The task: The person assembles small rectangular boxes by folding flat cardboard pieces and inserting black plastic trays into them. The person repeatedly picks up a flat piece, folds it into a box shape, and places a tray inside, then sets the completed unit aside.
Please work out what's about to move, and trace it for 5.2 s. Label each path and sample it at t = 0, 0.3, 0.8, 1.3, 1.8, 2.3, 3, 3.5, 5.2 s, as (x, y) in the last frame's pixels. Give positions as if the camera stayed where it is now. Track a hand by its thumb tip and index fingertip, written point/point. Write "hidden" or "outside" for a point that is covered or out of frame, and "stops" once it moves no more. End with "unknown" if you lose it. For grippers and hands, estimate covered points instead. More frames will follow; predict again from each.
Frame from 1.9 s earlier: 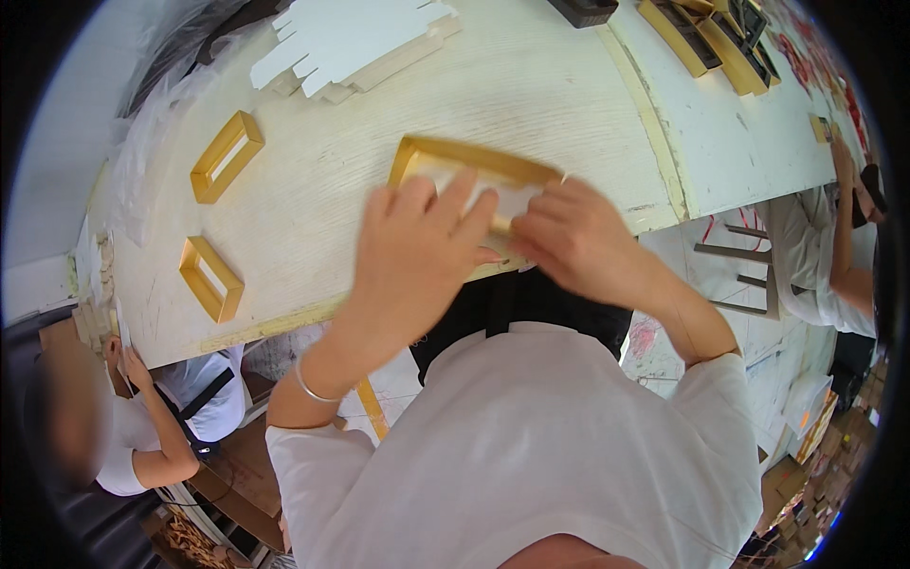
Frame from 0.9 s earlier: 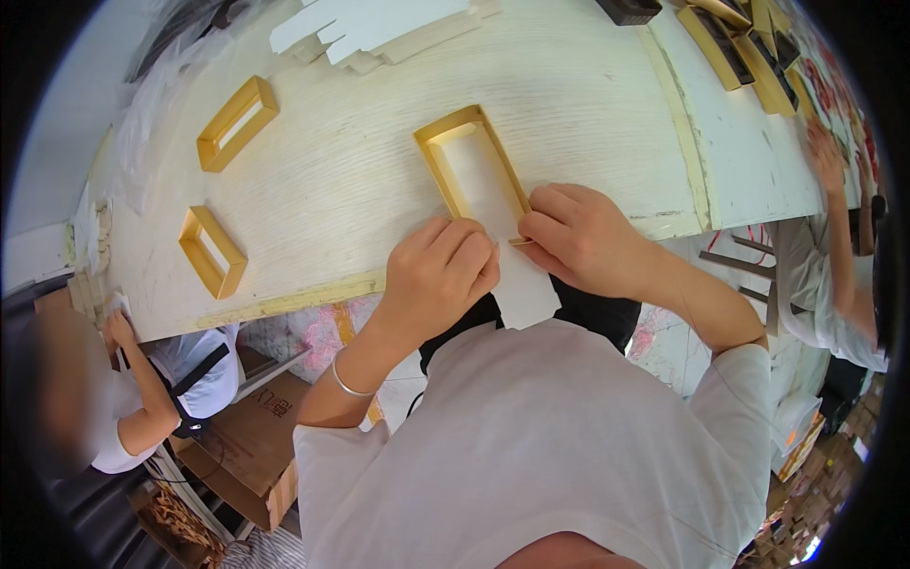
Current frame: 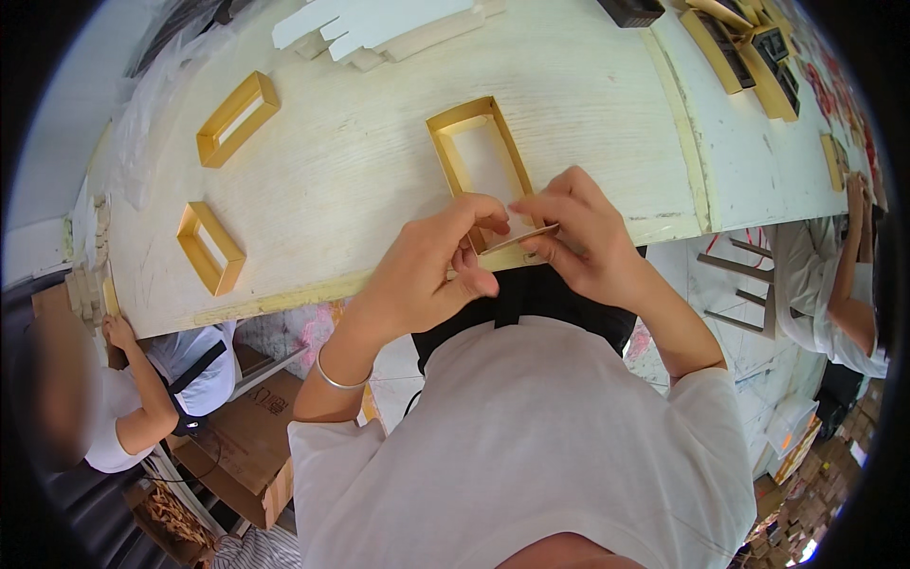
gold cardboard box: (483, 174) (486, 173) (487, 166) (489, 182) (512, 176) (530, 193) (523, 213) (524, 219) hidden
black plastic tray: (631, 9) (631, 9) (631, 9) (631, 9) outside (621, 123) (524, 200) (525, 207) hidden
gold and white cardboard box: (377, 17) (377, 17) (377, 17) (377, 17) (377, 17) (377, 17) (377, 17) (377, 17) (530, 182)
left hand: (499, 257)/(494, 223) (503, 233)/(492, 206) (494, 236)/(490, 228) (495, 265)/(471, 245) (474, 237)/(457, 168) (474, 236)/(473, 155) (467, 235)/(477, 147) (481, 247)/(503, 173) (516, 249)/(508, 234)
right hand: (530, 244)/(520, 214) (530, 240)/(518, 197) (535, 240)/(512, 223) (523, 266)/(507, 251) (629, 14)/(637, 10) (680, 112)/(658, 74) (615, 210)/(573, 176) (575, 264)/(550, 201) (564, 244)/(564, 230)

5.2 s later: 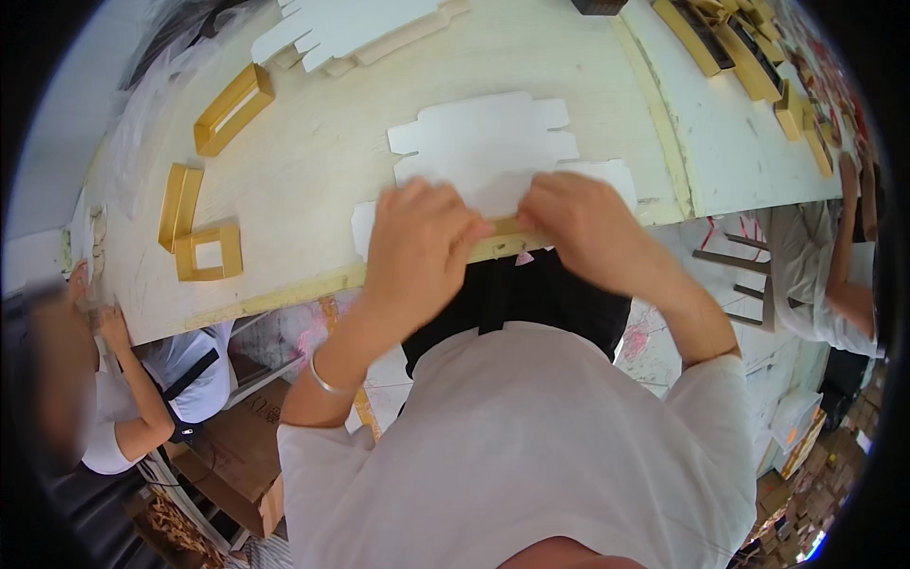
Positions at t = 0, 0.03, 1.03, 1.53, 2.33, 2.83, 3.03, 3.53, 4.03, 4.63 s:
gold and white cardboard box: (491, 171) (491, 166) (488, 214) (479, 203) (491, 169) (478, 184) (475, 179) (478, 176) (498, 177) (475, 185)
left hand: (485, 242)/(477, 227) (483, 228)/(474, 212) (462, 177)/(479, 161) (442, 194)/(460, 173) (497, 254)/(500, 226) (511, 268)/(492, 256) (501, 262)/(487, 225) (495, 256)/(480, 237) (444, 230)/(461, 199) (468, 273)/(468, 243)
right hand: (536, 235)/(536, 221) (534, 221)/(532, 209) (521, 261)/(509, 252) (509, 228)/(513, 219) (522, 248)/(507, 216) (539, 265)/(519, 244) (516, 262)/(513, 243) (523, 252)/(510, 230) (564, 194)/(550, 171) (540, 245)/(531, 226)

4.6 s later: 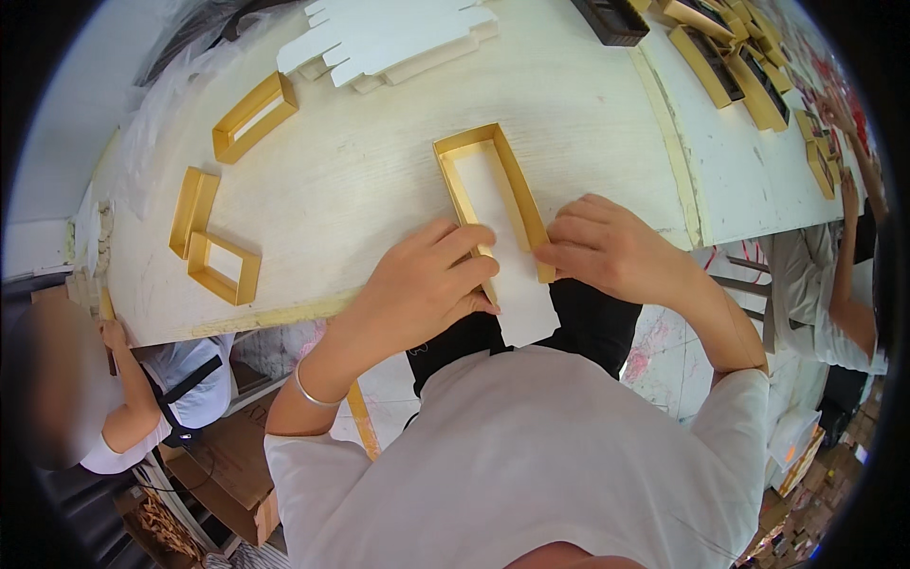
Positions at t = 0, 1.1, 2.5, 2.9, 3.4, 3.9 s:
gold and white cardboard box: (495, 211) (482, 189) (496, 180) (521, 203) (490, 224) (580, 164)
black plastic tray: (610, 17) (610, 17) (657, 43) (522, 191) (492, 215) (578, 152)
left hand: (488, 297)/(490, 268) (486, 234)/(476, 198) (457, 232)/(460, 143) (476, 242)/(482, 147) (453, 245)/(483, 157) (451, 216)/(448, 113)
right hand: (558, 272)/(551, 255) (517, 256)/(501, 229) (724, 54)/(702, 34) (583, 165)/(597, 186) (583, 244)/(549, 212) (634, 204)/(624, 147)

